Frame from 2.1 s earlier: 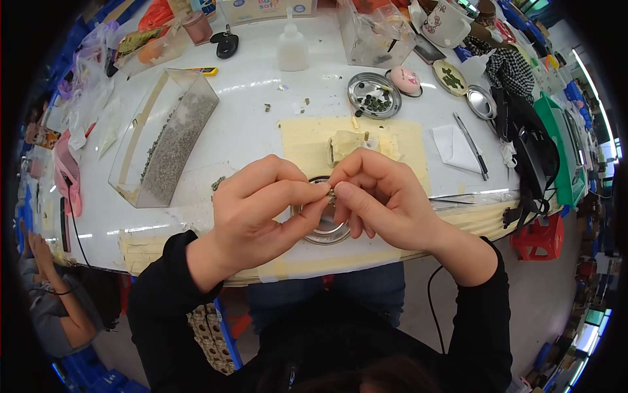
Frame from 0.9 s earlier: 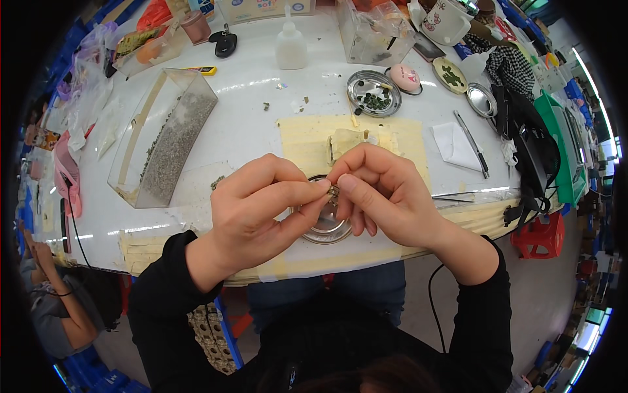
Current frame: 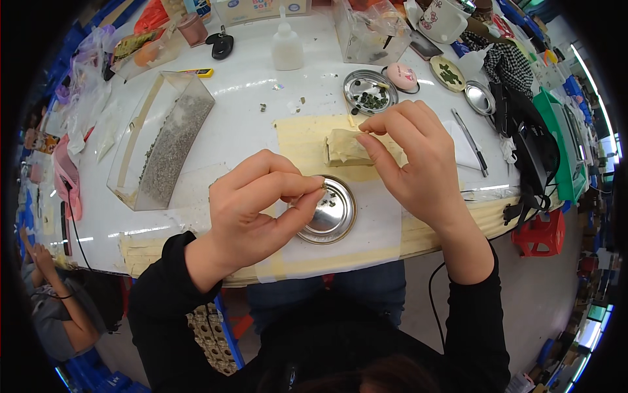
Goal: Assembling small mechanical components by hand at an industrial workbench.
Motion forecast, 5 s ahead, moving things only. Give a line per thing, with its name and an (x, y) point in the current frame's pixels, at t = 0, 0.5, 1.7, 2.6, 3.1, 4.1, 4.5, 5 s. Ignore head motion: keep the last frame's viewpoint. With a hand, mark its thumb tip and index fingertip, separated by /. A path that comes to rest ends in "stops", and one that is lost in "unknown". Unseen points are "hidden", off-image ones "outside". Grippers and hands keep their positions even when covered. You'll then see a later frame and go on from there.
right hand: (365, 139)/(375, 129) (335, 197)/(329, 188) (333, 190)/(335, 188) (335, 191)/(335, 186) (335, 186)/(325, 190) stops

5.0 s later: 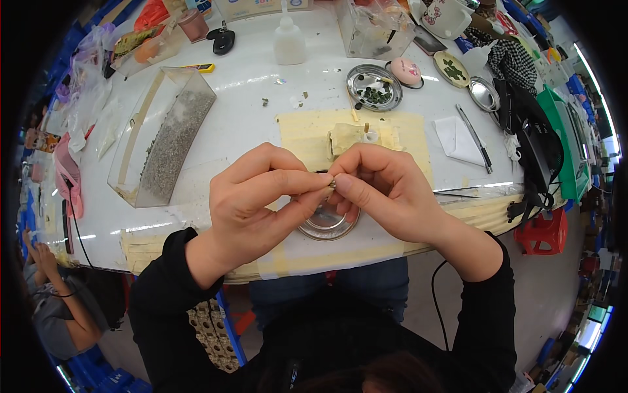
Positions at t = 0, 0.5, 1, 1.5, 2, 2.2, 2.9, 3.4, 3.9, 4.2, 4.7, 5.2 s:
small metal setting with green stone: (333, 184) (331, 189) (330, 183) (332, 185) (326, 202) (323, 207) (322, 193) hidden hidden hidden hidden hidden
small metal setting with green stone: hidden hidden hidden hidden hidden hidden hidden hidden hidden (251, 206) (305, 138) (320, 162)
left hand: (311, 193)/(322, 178) (312, 195)/(320, 183) (310, 192)/(318, 179) (309, 194)/(320, 180) (311, 210)/(316, 202) (308, 215)/(315, 205) (307, 206)/(317, 196) (287, 183)/(282, 180) (236, 218)/(231, 210) (244, 209)/(241, 202) (292, 127)/(281, 122) (305, 165)/(313, 159)
right hand: (339, 182)/(330, 186) (338, 191)/(333, 188) (341, 182)/(333, 183) (340, 182)/(330, 186) (364, 156)/(350, 153) (357, 161)/(349, 160) (361, 157)/(353, 158) (368, 141)/(360, 143) (373, 135)/(365, 137) (373, 135)/(364, 133) (321, 147)/(320, 135) (343, 166)/(328, 146)

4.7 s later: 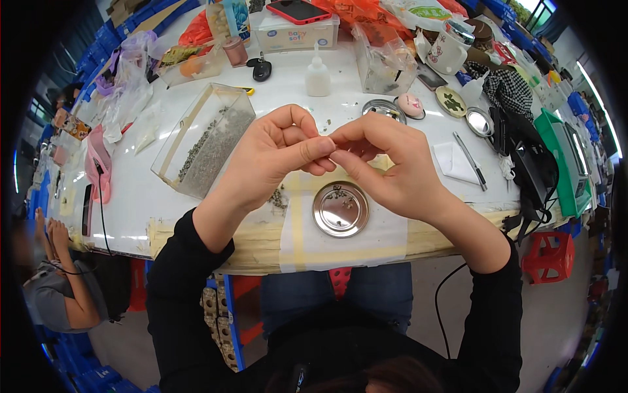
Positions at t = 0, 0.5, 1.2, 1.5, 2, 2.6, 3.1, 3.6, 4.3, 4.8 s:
small metal setting with green stone: (331, 149) (340, 171) (338, 169) (339, 170) (338, 174) (341, 177) (349, 190) stops
needle applicator with tan handle: (375, 146) (375, 146) (375, 146) (375, 146) (375, 146) (396, 134) (379, 170) (375, 174) (375, 176) (396, 156)
left hand: (322, 141)/(314, 137) (328, 173)/(334, 170) (323, 176)/(330, 162) (326, 178)/(331, 165) (325, 181)/(331, 170) (329, 185)/(334, 174) (338, 197)/(341, 187) stops
right hand: (342, 156)/(342, 147) (358, 176)/(347, 158) (348, 166)/(338, 171) (349, 164)/(340, 173) (395, 138)/(397, 133) (396, 140)/(399, 133) (380, 170)/(377, 162) (375, 173)/(375, 166) (375, 174)/(374, 167) (390, 155)/(390, 150)

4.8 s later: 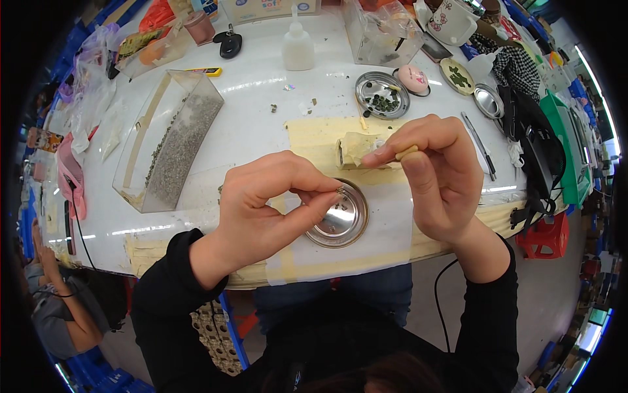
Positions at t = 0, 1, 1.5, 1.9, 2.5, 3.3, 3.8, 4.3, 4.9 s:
small metal setting with green stone: (341, 191) (340, 188) (341, 190) (341, 190) (340, 190) (332, 182) (332, 181) (337, 190) (334, 182)
needle applicator with tan handle: (404, 153) (385, 164) (379, 173) (378, 174) (381, 172) (378, 143) (378, 143) (378, 143) hidden
left hand: (323, 200)/(330, 188) (326, 199)/(329, 189) (322, 199)/(330, 188) (323, 198)/(331, 187) (326, 200)/(332, 188) (319, 187)/(324, 175) (321, 186)/(326, 174) (323, 196)/(331, 186) (319, 191)/(324, 179)
right hand: (399, 154)/(397, 146) (390, 169)/(382, 158) (383, 175)/(375, 163) (380, 175)/(376, 164) (382, 173)/(379, 163) (390, 135)/(396, 127) (392, 174)/(395, 173) (348, 193)/(337, 194) (357, 190)/(355, 184)

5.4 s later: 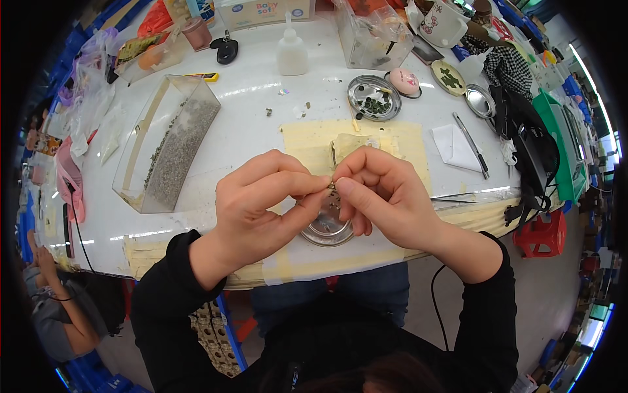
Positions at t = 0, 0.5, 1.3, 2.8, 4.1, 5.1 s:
right hand: (343, 184)/(337, 184) (344, 177)/(333, 187) (342, 180)/(334, 189) (339, 182)/(331, 190) (333, 196)/(340, 193) (340, 183)/(334, 190)

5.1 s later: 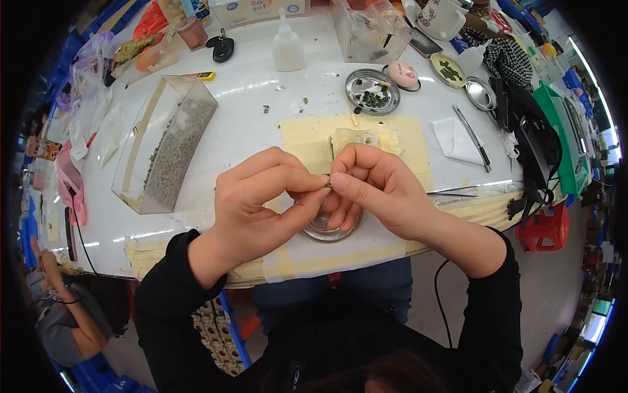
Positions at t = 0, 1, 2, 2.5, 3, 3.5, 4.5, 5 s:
right hand: (338, 178)/(333, 186) (337, 183)/(331, 188) (338, 182)/(330, 186) (340, 177)/(330, 183) (340, 174)/(329, 179) (337, 193)/(336, 180) (338, 182)/(330, 187) (338, 184)/(331, 186)

